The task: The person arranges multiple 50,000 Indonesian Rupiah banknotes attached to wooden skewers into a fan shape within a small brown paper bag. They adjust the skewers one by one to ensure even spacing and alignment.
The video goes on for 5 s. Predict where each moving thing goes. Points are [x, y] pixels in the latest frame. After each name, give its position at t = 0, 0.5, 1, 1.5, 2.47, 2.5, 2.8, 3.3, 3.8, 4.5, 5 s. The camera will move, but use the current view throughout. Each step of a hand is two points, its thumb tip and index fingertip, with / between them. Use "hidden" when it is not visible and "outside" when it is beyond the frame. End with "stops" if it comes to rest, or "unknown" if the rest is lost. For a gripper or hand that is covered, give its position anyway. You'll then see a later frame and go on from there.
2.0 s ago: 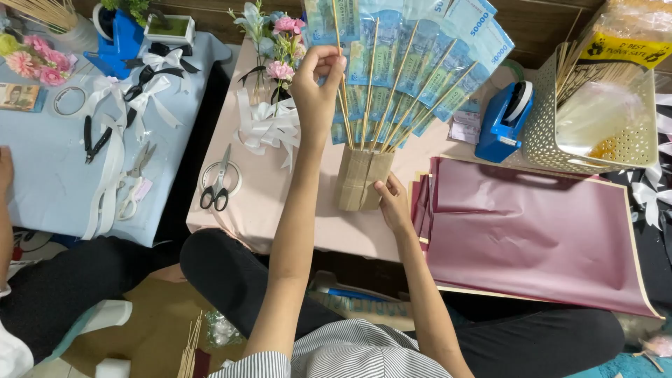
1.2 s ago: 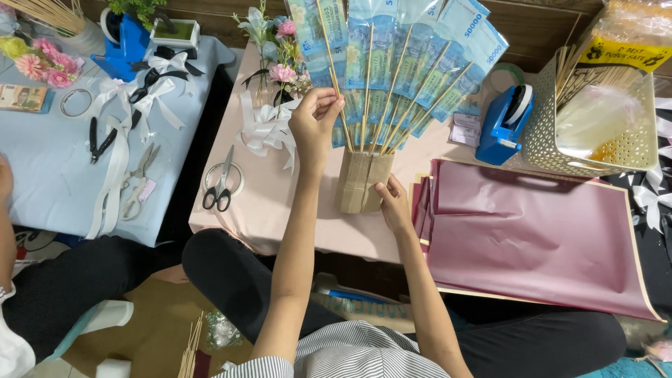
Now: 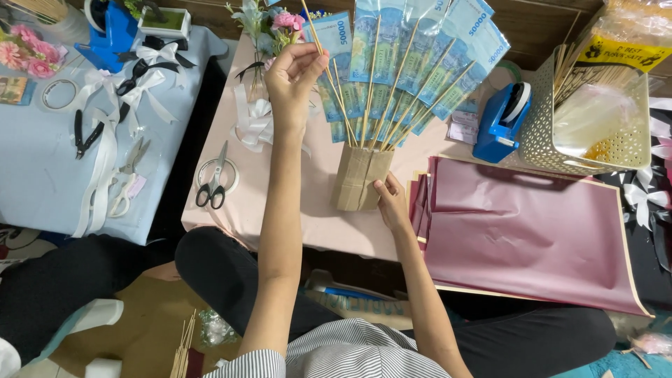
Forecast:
blue banknote on wooden skewer: [309, 19] [315, 20] [320, 20] [319, 26] [321, 32] [320, 32] [317, 34] [328, 26] [318, 30] [318, 28] [309, 34]
left hand: [327, 58]/[318, 50] [329, 62]/[322, 54] [333, 60]/[327, 56] [335, 82]/[331, 79] [337, 97]/[317, 78] [338, 97]/[317, 77] [334, 100]/[310, 75] [330, 60]/[328, 64] [322, 59]/[320, 71] [325, 60]/[325, 58] [317, 57]/[317, 68]

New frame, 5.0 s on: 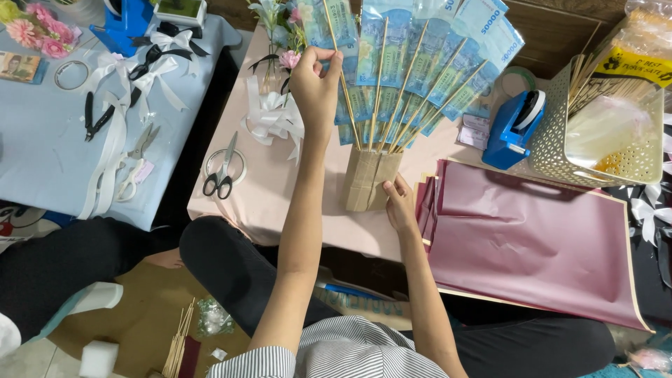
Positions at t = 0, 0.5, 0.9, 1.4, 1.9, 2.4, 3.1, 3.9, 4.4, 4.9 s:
blue banknote on wooden skewer: [331, 28] [332, 28] [320, 32] [333, 34] [338, 36] [351, 35] [366, 33] [364, 32] [362, 35] [359, 41]
left hand: [337, 53]/[337, 64] [340, 59]/[339, 71] [332, 64]/[331, 73] [342, 68]/[339, 82] [347, 73]/[344, 88] [355, 72]/[351, 80] [355, 82]/[347, 87] [374, 100]/[358, 80] [360, 78]/[351, 60] [362, 88]/[351, 72]

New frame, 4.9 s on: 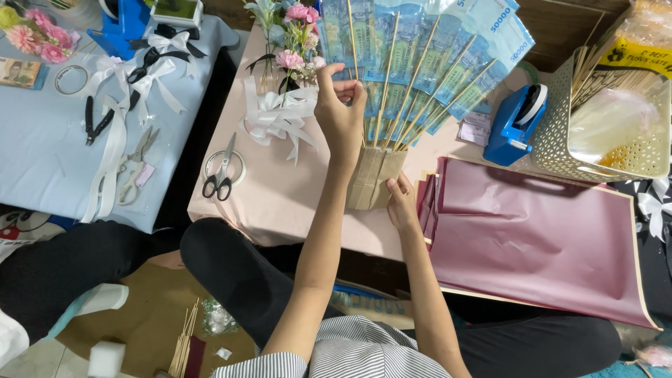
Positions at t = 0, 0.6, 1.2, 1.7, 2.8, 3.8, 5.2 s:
left hand: [357, 86]/[345, 70] [357, 98]/[340, 78] [357, 99]/[337, 78] [359, 90]/[334, 69] [348, 89]/[347, 90] [334, 55]/[329, 52] [378, 117]/[371, 122]

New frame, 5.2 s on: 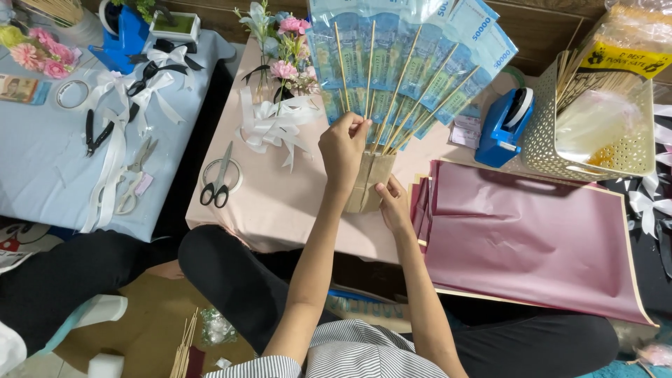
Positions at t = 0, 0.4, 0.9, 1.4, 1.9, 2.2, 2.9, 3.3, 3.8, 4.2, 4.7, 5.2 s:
blue banknote on wooden skewer: [372, 53] [368, 48] [370, 38] [369, 32] [374, 28] [373, 27] [372, 22] [372, 23] [369, 23] stops
left hand: [370, 123]/[363, 127] [368, 117]/[362, 124] [369, 104]/[363, 112] [369, 82]/[362, 95] [373, 72]/[364, 84] [371, 66]/[364, 78] [371, 39]/[363, 52] [368, 42]/[362, 54] [366, 37]/[360, 51] [365, 37]/[359, 48] [364, 45]/[357, 54] [364, 52]/[357, 65]

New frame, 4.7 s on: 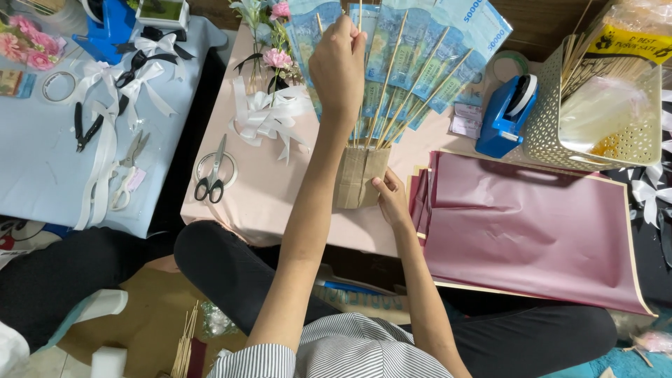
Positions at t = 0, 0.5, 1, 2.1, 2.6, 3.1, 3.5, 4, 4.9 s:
brown paper bag bouquet base: [361, 177] [362, 178] [366, 177] [370, 176] stops
blue banknote on wooden skewer: [360, 11] [361, 11] [359, 10] [349, 21] [344, 28] [345, 28] [346, 36] [345, 48] [343, 49]
left hand: [360, 32]/[352, 42] [360, 40]/[352, 54] [363, 46]/[357, 61] [359, 71]/[356, 81] [358, 78]/[353, 93] [356, 89]/[352, 98] [358, 97]/[354, 106] [359, 112]/[356, 120] [356, 120]/[354, 129]

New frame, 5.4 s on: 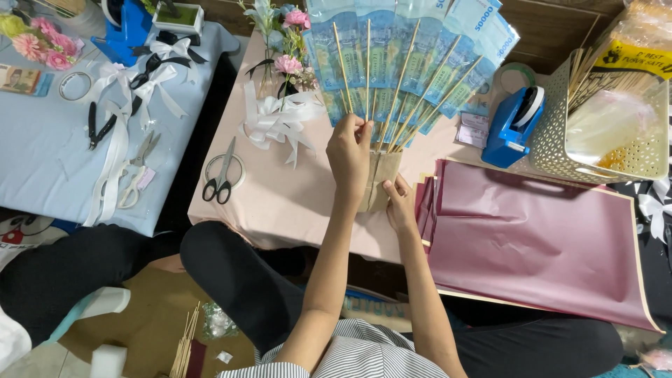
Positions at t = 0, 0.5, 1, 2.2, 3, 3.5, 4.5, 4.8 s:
blue banknote on wooden skewer: [341, 55] [340, 55] [377, 46] [358, 47] [342, 27] [334, 28] [335, 9] [325, 4]
blue banknote on wooden skewer: [369, 53] [385, 54] stops
left hand: [370, 124]/[363, 130] [359, 120]/[352, 120] [372, 132]/[366, 129] [367, 124]/[361, 124] [357, 106]/[352, 104] [347, 92]/[344, 89] [348, 69]/[344, 62] [343, 62]/[339, 58]

